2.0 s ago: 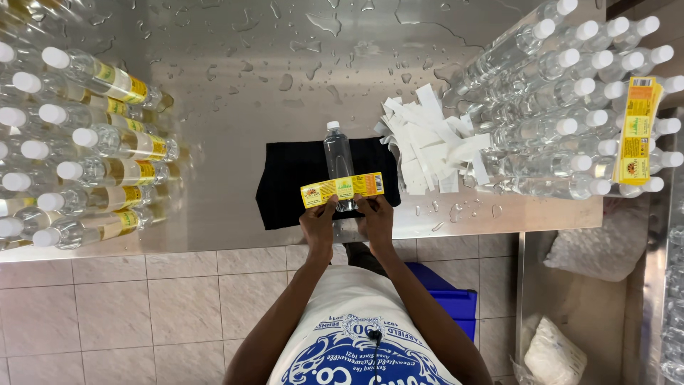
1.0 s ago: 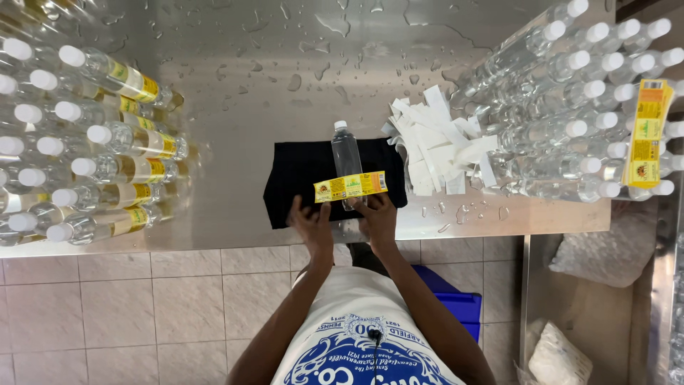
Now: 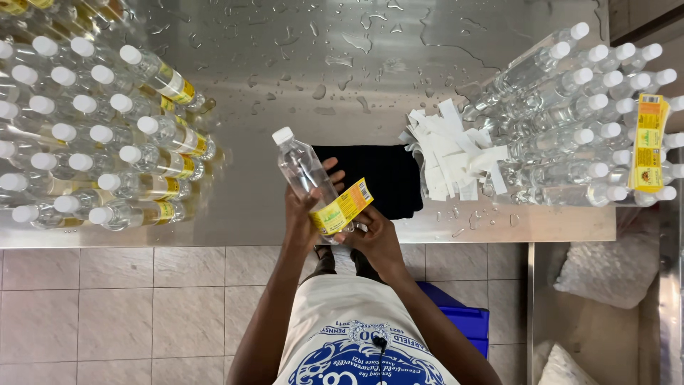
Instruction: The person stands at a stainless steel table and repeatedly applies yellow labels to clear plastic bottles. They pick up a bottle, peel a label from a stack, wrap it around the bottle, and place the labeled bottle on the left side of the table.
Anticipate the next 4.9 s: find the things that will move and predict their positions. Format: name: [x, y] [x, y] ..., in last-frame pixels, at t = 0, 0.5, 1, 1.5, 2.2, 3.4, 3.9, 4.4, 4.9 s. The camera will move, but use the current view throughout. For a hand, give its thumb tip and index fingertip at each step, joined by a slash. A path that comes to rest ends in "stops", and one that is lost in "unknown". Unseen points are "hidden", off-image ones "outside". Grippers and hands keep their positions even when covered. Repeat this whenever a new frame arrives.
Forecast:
clear plastic bottle with white cap: [309, 180] [282, 193] [266, 221] [216, 197] [202, 150] hidden hidden hidden hidden
yellow bottle label: [341, 210] [311, 217] [290, 242] hidden hidden hidden hidden hidden hidden
clear plastic bottle with white cap: [541, 147] [541, 147] [541, 147] [541, 147] [541, 147] [541, 147] [541, 147] [499, 145] [361, 186]
yellow bottle label: [649, 142] [649, 142] [649, 142] [649, 142] [649, 142] [645, 145] [624, 146] [621, 158] [406, 187]
left hand: [318, 190]/[313, 157] [293, 191]/[286, 162] [277, 226]/[266, 196] [243, 192]/[200, 177] [222, 154]/[182, 161] [309, 154]/[286, 147] [511, 161]/[516, 134] [516, 158]/[501, 134] [372, 169]/[351, 162]
right hand: [332, 238]/[347, 200] [307, 237]/[323, 195] [285, 269]/[270, 224] [289, 215]/[289, 193] [360, 216]/[358, 201] [648, 191]/[658, 182] [651, 176]/[659, 174] [656, 195]/[650, 196] [443, 208]/[441, 201]

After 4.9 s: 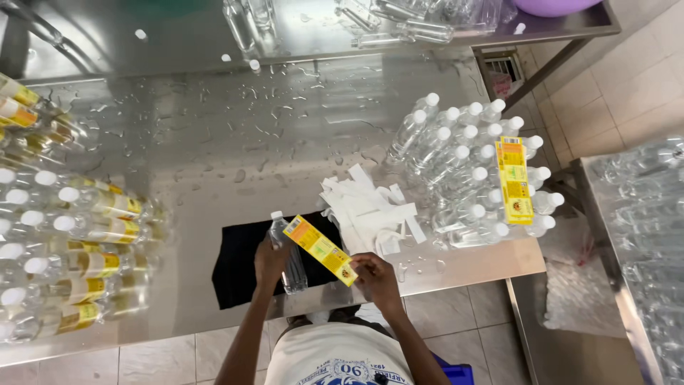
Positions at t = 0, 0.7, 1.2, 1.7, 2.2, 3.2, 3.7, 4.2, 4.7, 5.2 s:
yellow bottle label: [321, 249] [250, 255] [235, 271] [236, 281] [248, 280] [319, 253] [325, 256] [312, 269] [278, 276] [256, 279]
left hand: [292, 236]/[277, 232] [241, 247]/[247, 244] [226, 268]/[235, 263] [229, 271]/[238, 268] [241, 270]/[255, 265] [304, 252]/[311, 246] [313, 254]/[316, 245] [301, 259]/[305, 251] [280, 271]/[287, 261] [250, 275]/[257, 269]
right hand: [353, 265]/[352, 258] [272, 290]/[275, 274] [235, 280]/[234, 257] [238, 292]/[235, 267] [244, 289]/[247, 264] [313, 261]/[321, 234] [320, 261]/[324, 238] [307, 274]/[310, 252] [280, 282]/[280, 259] [279, 271]/[277, 267]

